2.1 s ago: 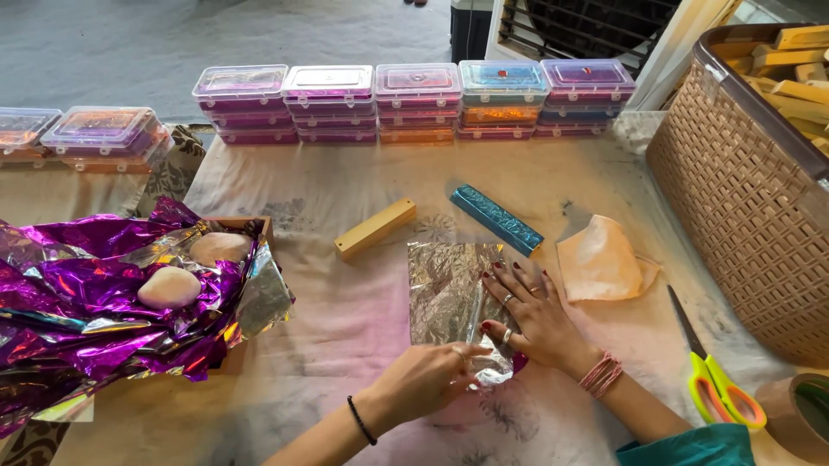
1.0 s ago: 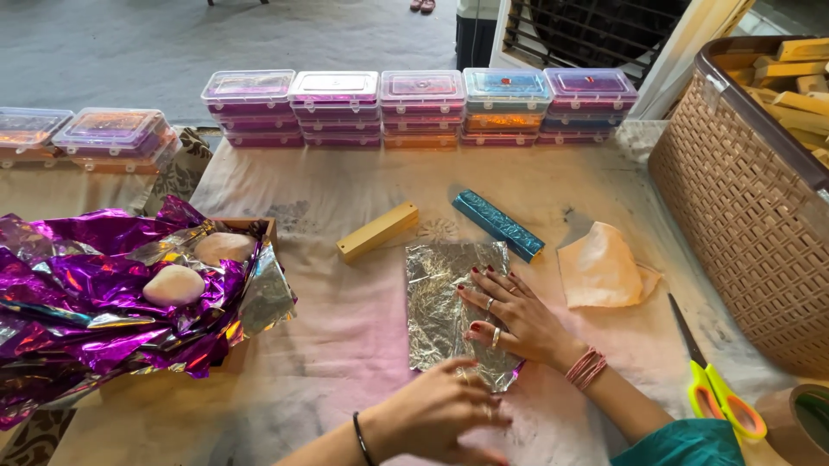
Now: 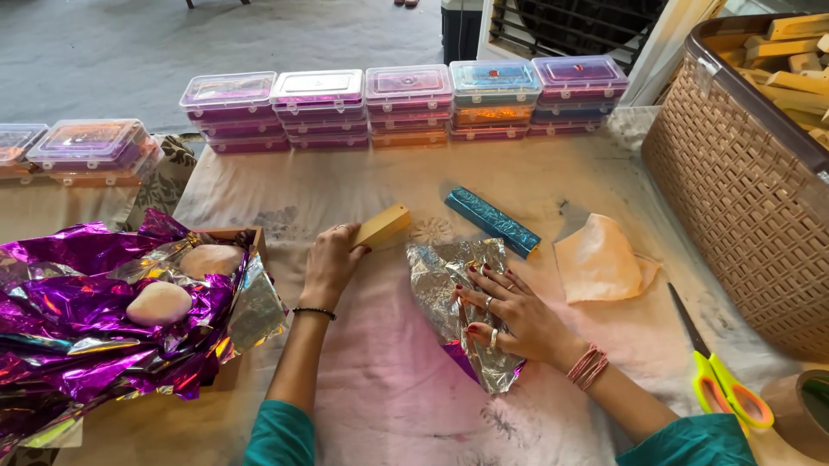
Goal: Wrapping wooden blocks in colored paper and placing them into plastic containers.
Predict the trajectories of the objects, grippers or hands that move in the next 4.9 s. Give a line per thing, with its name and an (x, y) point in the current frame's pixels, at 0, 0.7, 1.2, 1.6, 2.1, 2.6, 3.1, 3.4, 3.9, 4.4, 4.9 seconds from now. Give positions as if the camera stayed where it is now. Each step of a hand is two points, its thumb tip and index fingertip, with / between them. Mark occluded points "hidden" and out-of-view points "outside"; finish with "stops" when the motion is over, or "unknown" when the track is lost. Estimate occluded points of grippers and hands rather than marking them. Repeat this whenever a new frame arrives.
plain wooden block: (376, 230) (424, 213) (478, 273) (476, 286) (475, 288) (461, 320) stops
left hand: (368, 247)/(357, 225) (413, 235)/(404, 220) (455, 287)/(458, 265) (473, 311)/(476, 279) (467, 394)/(477, 382) (459, 394)/(475, 380) stops
right hand: (472, 328)/(456, 290) (473, 330)/(442, 305) (483, 321)/(478, 297) (505, 299)/(495, 264) (510, 302)/(498, 271) (493, 338)/(483, 303) (495, 336)/(491, 298) (497, 334)/(489, 298) (495, 334)/(487, 300) (492, 333)/(487, 298) (491, 335)/(486, 291)

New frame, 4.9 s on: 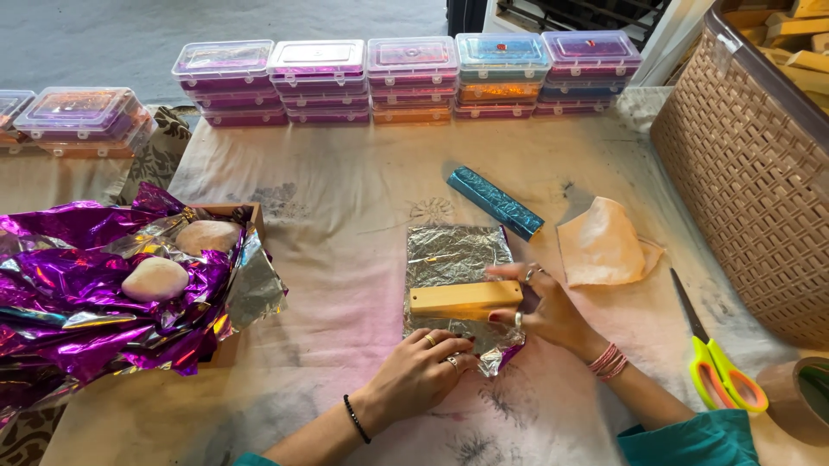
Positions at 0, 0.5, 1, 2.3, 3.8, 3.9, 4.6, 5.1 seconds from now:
left hand: (459, 371)/(472, 360) (459, 321)/(458, 312) (427, 286)/(422, 282) (425, 276)/(420, 263) (460, 310)/(469, 281) (460, 311)/(469, 282) (459, 312)/(462, 288) (456, 304)/(453, 279)
right hand: (493, 316)/(489, 272) (510, 319)/(504, 302) (521, 282)/(521, 278) (476, 322)/(470, 286) (512, 268)/(527, 253) (507, 270)/(529, 249) (519, 282)/(522, 264) (506, 309)/(514, 282)

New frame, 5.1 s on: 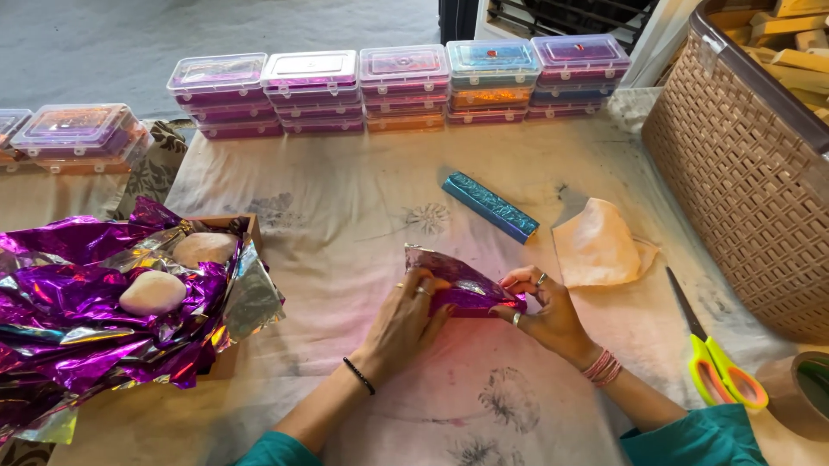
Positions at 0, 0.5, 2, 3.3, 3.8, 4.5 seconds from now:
purple and silver foil sheet: (462, 287) (457, 289) (455, 301) (451, 293) (457, 293) (481, 288)
left hand: (447, 308)/(444, 283) (422, 274)/(419, 258) (421, 296)/(433, 282) (425, 280)/(426, 274) (423, 285)/(427, 280) (449, 312)/(441, 284)
right hand: (497, 311)/(504, 285) (496, 313)/(504, 293) (500, 309)/(493, 296) (487, 309)/(486, 287) (497, 295)/(495, 285) (528, 268)/(527, 263)

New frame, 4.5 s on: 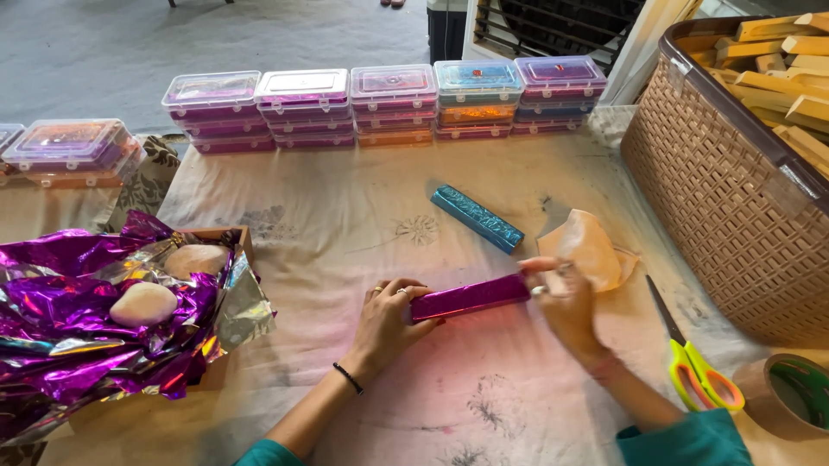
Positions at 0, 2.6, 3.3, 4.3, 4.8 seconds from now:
purple and silver foil sheet: (469, 298) (398, 226) stops
peach cloth: (586, 251) (586, 251) (586, 251) (575, 250) (484, 280)
clear hinged plastic container: hidden (735, 353) (440, 292) (477, 289) (444, 297)
left hand: (438, 321)/(431, 293) (444, 301)/(418, 262) (391, 275)/(386, 252) (445, 324)/(406, 256) (451, 345)/(419, 264)
right hand: (514, 278)/(513, 273) (710, 441)/(727, 428) (489, 338)/(487, 320) (599, 250)/(591, 241) (489, 306)/(468, 276)

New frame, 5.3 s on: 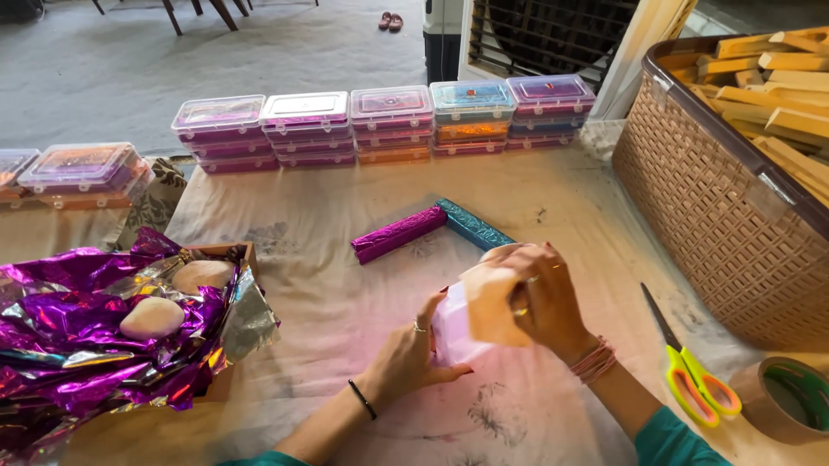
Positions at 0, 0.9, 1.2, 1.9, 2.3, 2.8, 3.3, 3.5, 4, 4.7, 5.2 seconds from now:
peach cloth: (496, 300) (506, 276) (505, 270) (507, 278) (504, 295) (501, 301) (519, 278) (573, 244) (538, 252) (452, 325) (459, 323)
clear hinged plastic container: (460, 324) (457, 301) (454, 300) (446, 303) (453, 309) (454, 316) (480, 322) (500, 332) (501, 322) (474, 287) (476, 286)
left hand: (465, 372)/(433, 288) (456, 360)/(409, 276) (440, 327)/(412, 284) (431, 314)/(410, 286) (436, 327)/(402, 269) (409, 303)/(396, 270) (446, 349)/(403, 267) (465, 405)/(446, 291) (467, 425)/(447, 302) (477, 400)/(437, 294) (470, 400)/(434, 299)
right hand: (495, 293)/(485, 269) (520, 293)/(508, 271) (531, 287)/(516, 262) (530, 293)/(510, 266) (527, 305)/(515, 290) (513, 320)/(518, 296) (550, 312)/(530, 287) (571, 265)/(591, 254) (544, 285)/(539, 271) (497, 344)/(474, 325) (464, 343)/(453, 335)

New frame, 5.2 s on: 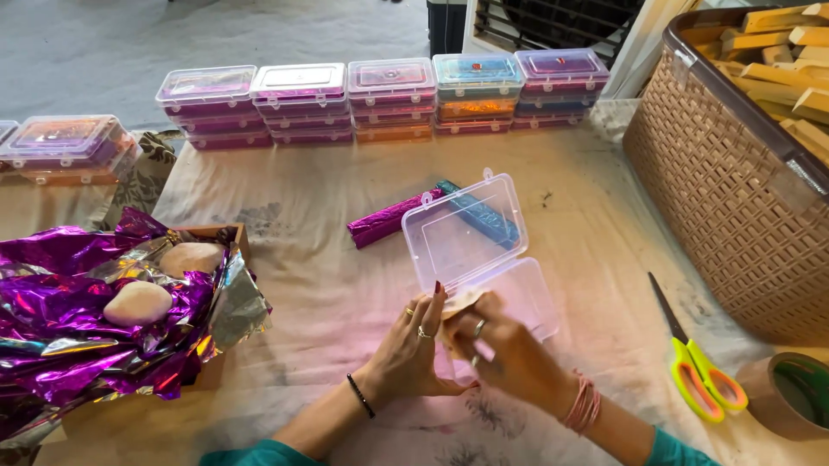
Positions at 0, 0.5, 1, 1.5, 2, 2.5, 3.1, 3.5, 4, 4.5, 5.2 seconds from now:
teal foil-wrapped block: (478, 214) (478, 214) (478, 214) (478, 214) (468, 206) (475, 214) (480, 214) (530, 154) (495, 217) (459, 241) (449, 246)
peach cloth: (464, 313) (504, 321) (549, 249) (632, 258) (614, 248) stops
clear hinged plastic container: (479, 272) (472, 278) (465, 279) (457, 277) (480, 294) (510, 340) (513, 335) (515, 309) (459, 262) stops
left hand: (470, 388)/(436, 285) (473, 388)/(433, 283) (473, 371)/(428, 271) (475, 361)/(426, 311) (473, 395)/(435, 323) (450, 449)/(452, 360) (455, 444)/(457, 355) (477, 390)/(460, 309) (484, 330)/(441, 260) (457, 268)/(460, 246) (443, 269)/(448, 257)
right hand: (466, 331)/(454, 322) (501, 332)/(501, 320) (578, 252)/(575, 245) (549, 234)/(550, 227) (494, 212)/(497, 212) (484, 222)/(495, 219) (491, 228)/(498, 219) (542, 190)/(557, 164) (510, 250)/(524, 221) (481, 278)/(484, 250) (478, 279)/(469, 239)

